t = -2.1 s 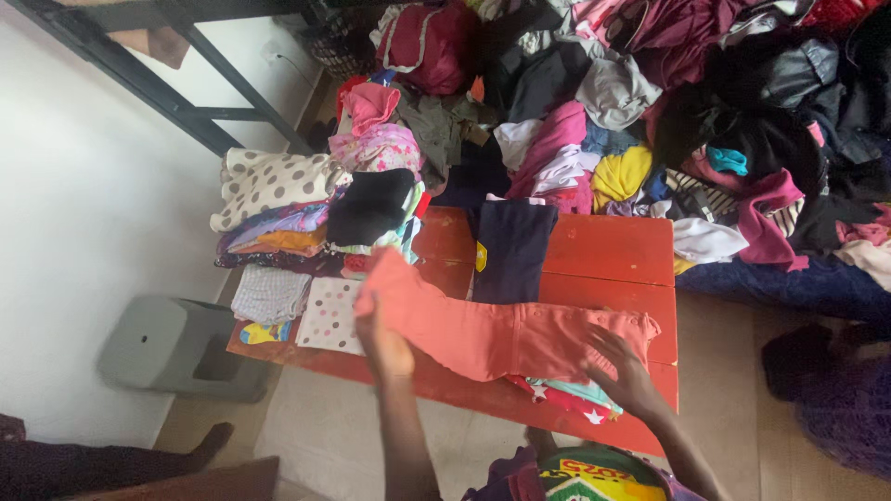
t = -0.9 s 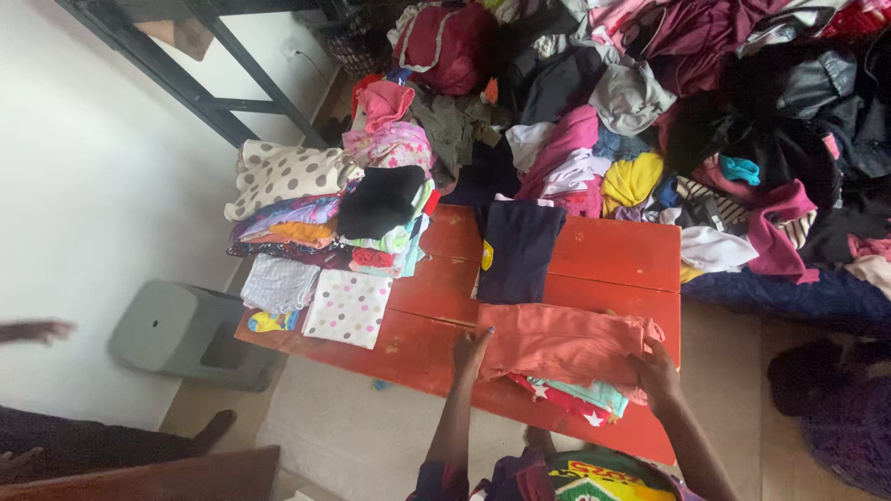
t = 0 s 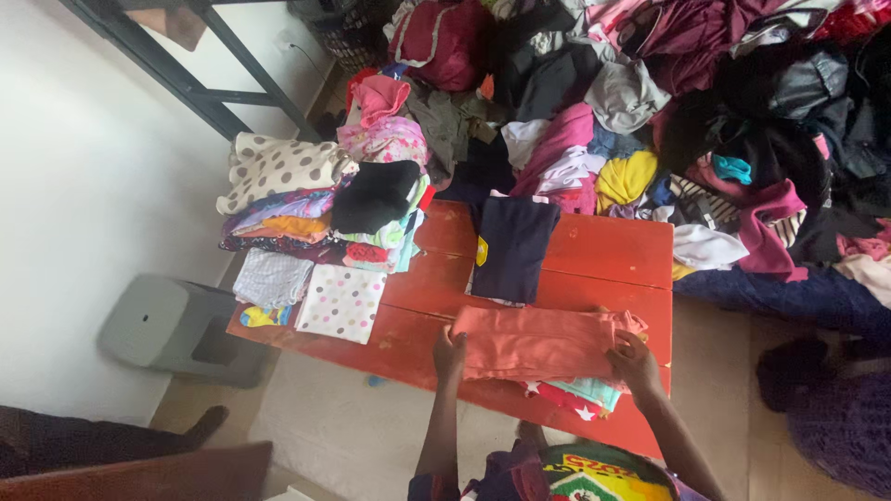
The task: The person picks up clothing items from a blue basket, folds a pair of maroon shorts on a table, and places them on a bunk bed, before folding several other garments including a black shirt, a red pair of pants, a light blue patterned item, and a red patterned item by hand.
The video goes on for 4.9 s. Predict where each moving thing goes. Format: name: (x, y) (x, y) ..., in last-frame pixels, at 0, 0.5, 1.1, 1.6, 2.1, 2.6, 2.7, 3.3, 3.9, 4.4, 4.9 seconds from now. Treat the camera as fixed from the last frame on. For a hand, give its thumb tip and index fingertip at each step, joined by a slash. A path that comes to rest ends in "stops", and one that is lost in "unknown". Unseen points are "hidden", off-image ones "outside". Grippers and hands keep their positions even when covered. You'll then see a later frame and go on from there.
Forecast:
coral pink ribbed garment: (543, 344) (546, 344) (531, 342) (529, 339) (527, 342) (528, 345) (528, 345) (526, 348) (515, 344) (512, 343) (512, 355)
left hand: (466, 326)/(449, 321) (565, 349)/(550, 310) (589, 337)/(585, 321) (572, 334)/(567, 342) (569, 336)/(571, 338) (562, 339)/(568, 339) (562, 338)/(566, 339) (535, 334)/(547, 322) (387, 319)/(401, 298) (304, 331)/(322, 304) (353, 330)/(364, 309)
right hand: (607, 348)/(612, 330) (605, 343)/(610, 323) (633, 342)/(623, 325) (616, 337)/(622, 327) (605, 329)/(627, 315) (597, 331)/(611, 317) (596, 329)/(610, 312) (598, 342)/(599, 340) (615, 338)/(607, 330) (684, 341)/(675, 328) (660, 351)/(683, 322)

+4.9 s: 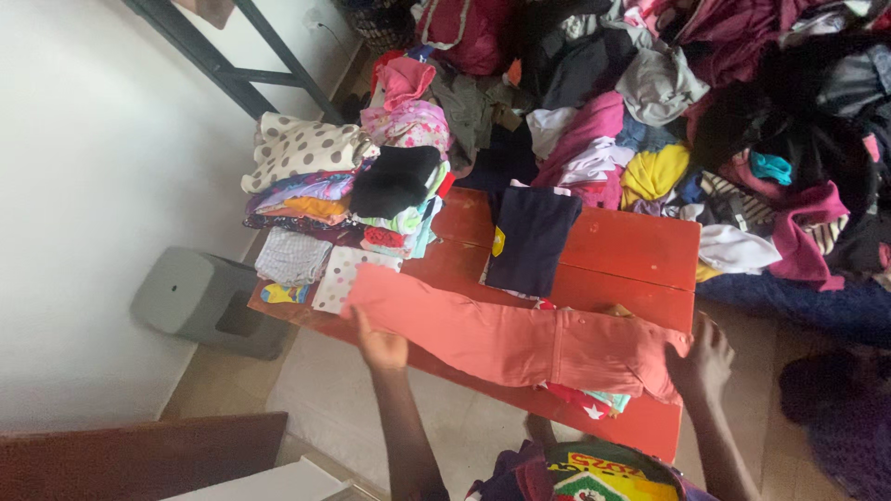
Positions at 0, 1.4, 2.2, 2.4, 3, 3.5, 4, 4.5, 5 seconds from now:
coral pink ribbed garment: (515, 342) (535, 323) (552, 336) (518, 335) (523, 338) (559, 341) (576, 332) (588, 333) (588, 344)
left hand: (358, 311)/(370, 292) (388, 291)/(410, 264) (409, 281)/(429, 266) (355, 288)/(373, 268) (366, 312)/(382, 296) (428, 295)/(432, 296) (652, 357)/(643, 302) (582, 362)/(572, 330) (518, 325)/(493, 318)
right hand: (666, 344)/(692, 316) (603, 247)/(589, 231) (475, 335)/(458, 303) (560, 297)/(554, 259) (515, 359)/(524, 317) (518, 360)/(513, 335) (689, 308)/(653, 300) (666, 335)/(662, 323) (673, 346)/(679, 344)

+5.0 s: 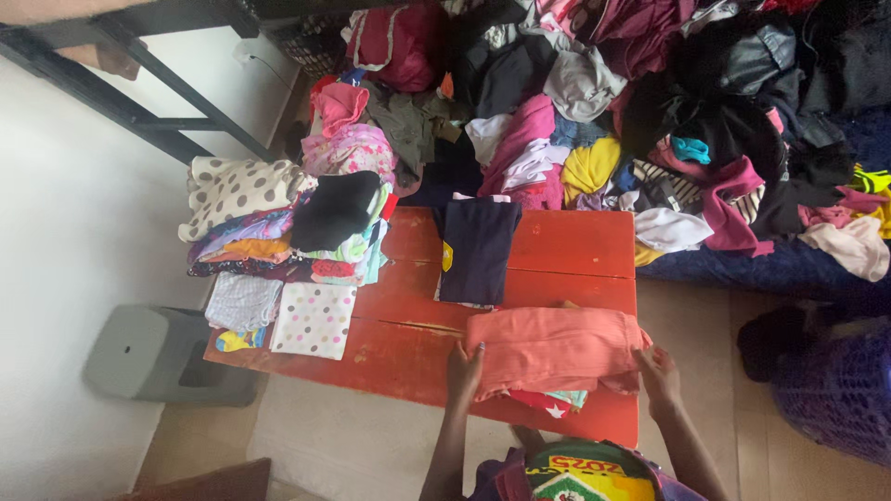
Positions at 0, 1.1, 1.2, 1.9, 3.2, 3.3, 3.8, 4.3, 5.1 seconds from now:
coral pink ribbed garment: (554, 351) (552, 346) (555, 345) (542, 257) (556, 243) stops
light blue patterned garment: (568, 398) (568, 398) (568, 398) (568, 398) (568, 398) (568, 398) (568, 398) (568, 398) (530, 325)
left hand: (485, 340)/(460, 336) (479, 334)/(472, 340) (476, 331)/(471, 340) (462, 297)/(459, 297) (531, 290)/(527, 289) (532, 288)/(528, 287) (528, 284)/(532, 285) (524, 279)/(538, 290) (502, 317)/(490, 309)
right hand: (631, 343)/(638, 340) (619, 335)/(637, 330) (624, 332)/(641, 325) (593, 207)/(594, 175) (548, 154)/(539, 144) (548, 152)/(539, 139) (543, 153)/(539, 132) (574, 225)/(574, 207) (580, 326)/(603, 311)

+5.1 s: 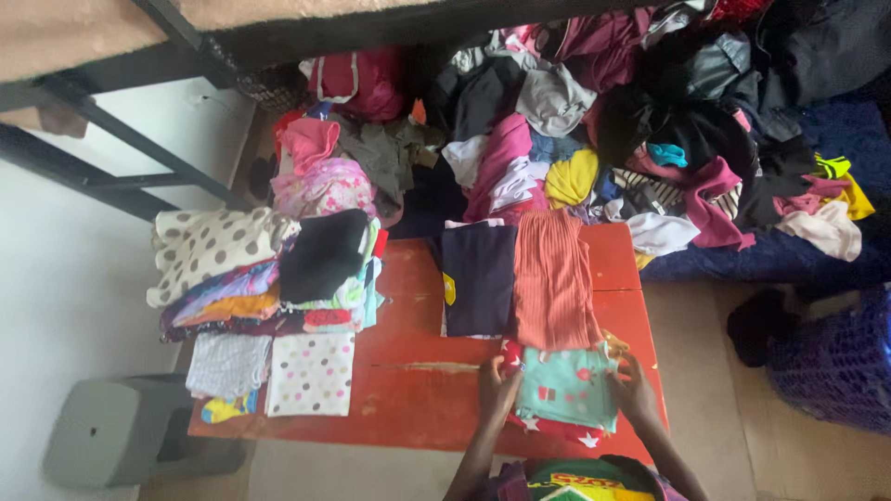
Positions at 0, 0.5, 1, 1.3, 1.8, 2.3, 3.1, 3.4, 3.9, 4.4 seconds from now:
light blue patterned garment: (568, 385) (568, 380) (602, 384) (601, 382) (598, 382) (597, 379) (591, 380) (579, 383) (563, 381) (565, 379)
left hand: (520, 366)/(504, 358) (546, 390)/(525, 373) (587, 409)/(569, 389) (595, 407)/(583, 392) (592, 402)/(564, 371) (655, 447)/(637, 388) (650, 436)/(616, 378) (549, 374)/(556, 358) (500, 378)/(516, 358) (502, 377)/(519, 358)
right hand: (604, 365)/(622, 344) (599, 380)/(615, 362) (649, 391)/(657, 374) (650, 397)/(665, 373) (663, 399)/(669, 376) (665, 403)/(663, 392) (620, 391)/(619, 397) (668, 376)/(656, 370) (672, 398)/(672, 384) (612, 395)/(594, 374)

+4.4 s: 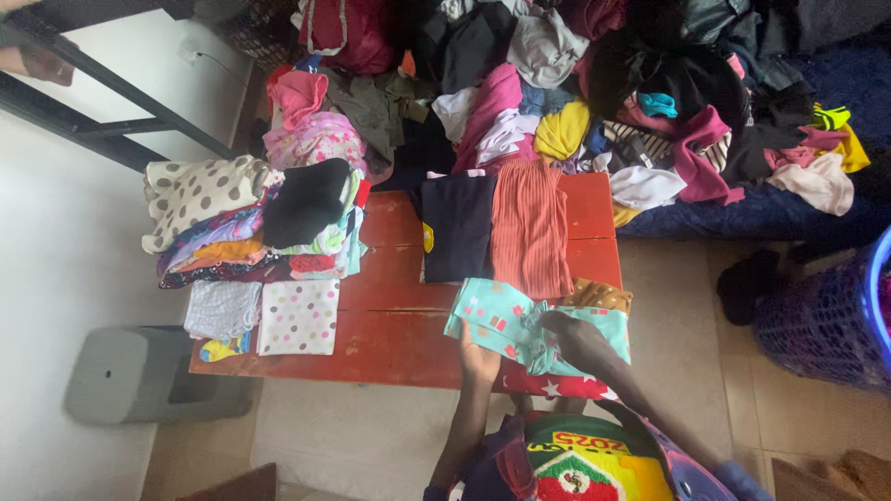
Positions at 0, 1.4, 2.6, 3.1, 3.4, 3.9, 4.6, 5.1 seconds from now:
light blue patterned garment: (536, 331) (583, 339) (581, 334) (577, 336) (577, 339) (572, 337) (586, 340) (598, 342)
left hand: (461, 318)/(480, 302) (444, 318)/(463, 301) (627, 289)/(636, 285) (630, 294)/(628, 286) (635, 291)/(634, 276) (645, 307)/(627, 299) (663, 297)/(665, 282) (605, 330)/(610, 309)
right hand: (560, 336)/(546, 317) (728, 339)/(712, 333) (704, 344)/(679, 324) (677, 344)/(659, 326) (667, 342)/(664, 324) (655, 362)/(650, 338) (680, 334)/(681, 326) (694, 349)/(705, 335)

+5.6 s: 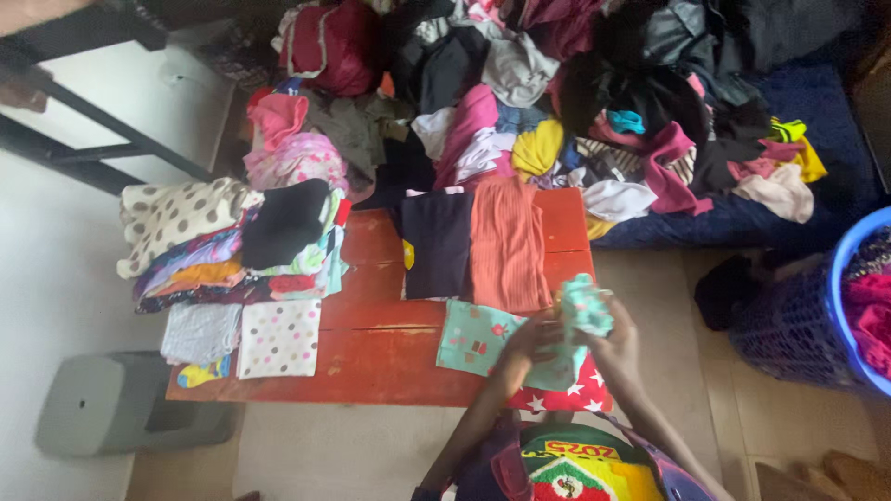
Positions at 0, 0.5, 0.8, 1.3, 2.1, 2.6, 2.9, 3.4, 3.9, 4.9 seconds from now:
light blue patterned garment: (540, 341) (500, 341) (502, 343) (503, 345) (505, 355) (501, 353) (506, 358) (476, 354) (439, 249) (440, 229)
left hand: (538, 336)/(550, 318) (422, 329)/(458, 315) (454, 332)/(451, 323) (454, 333)/(435, 328) (479, 359)/(473, 362) (484, 375)/(491, 379) (477, 366)/(484, 359) (459, 358)/(459, 336) (431, 257)/(425, 233) (425, 220)/(426, 229)
right hand: (579, 327)/(591, 292) (563, 330)/(564, 312) (557, 341)/(560, 319) (547, 334)/(550, 319) (504, 327)/(508, 328) (516, 334)/(520, 323) (518, 346)/(528, 338) (493, 340)/(483, 333) (452, 268)/(451, 249) (457, 250)/(463, 257)

